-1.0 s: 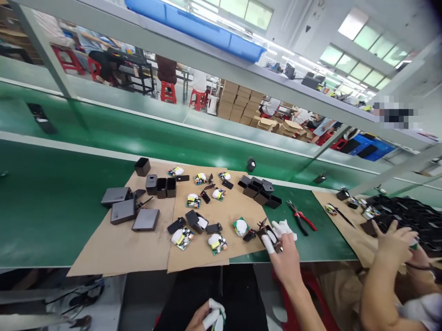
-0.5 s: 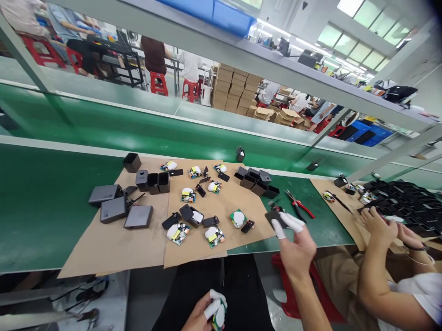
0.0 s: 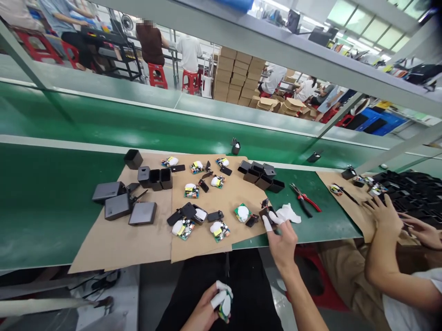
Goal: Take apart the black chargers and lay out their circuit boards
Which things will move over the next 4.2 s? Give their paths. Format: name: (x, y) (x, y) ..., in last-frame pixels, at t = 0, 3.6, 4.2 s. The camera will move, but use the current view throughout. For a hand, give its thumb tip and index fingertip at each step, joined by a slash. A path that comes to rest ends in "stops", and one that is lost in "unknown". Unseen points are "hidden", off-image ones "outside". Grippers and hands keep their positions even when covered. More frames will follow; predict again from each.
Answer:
black charger with plug prongs: (268, 214) (289, 263) (292, 208)
right hand: (267, 219)/(270, 216) (282, 255)/(284, 281) (297, 208)/(283, 202)

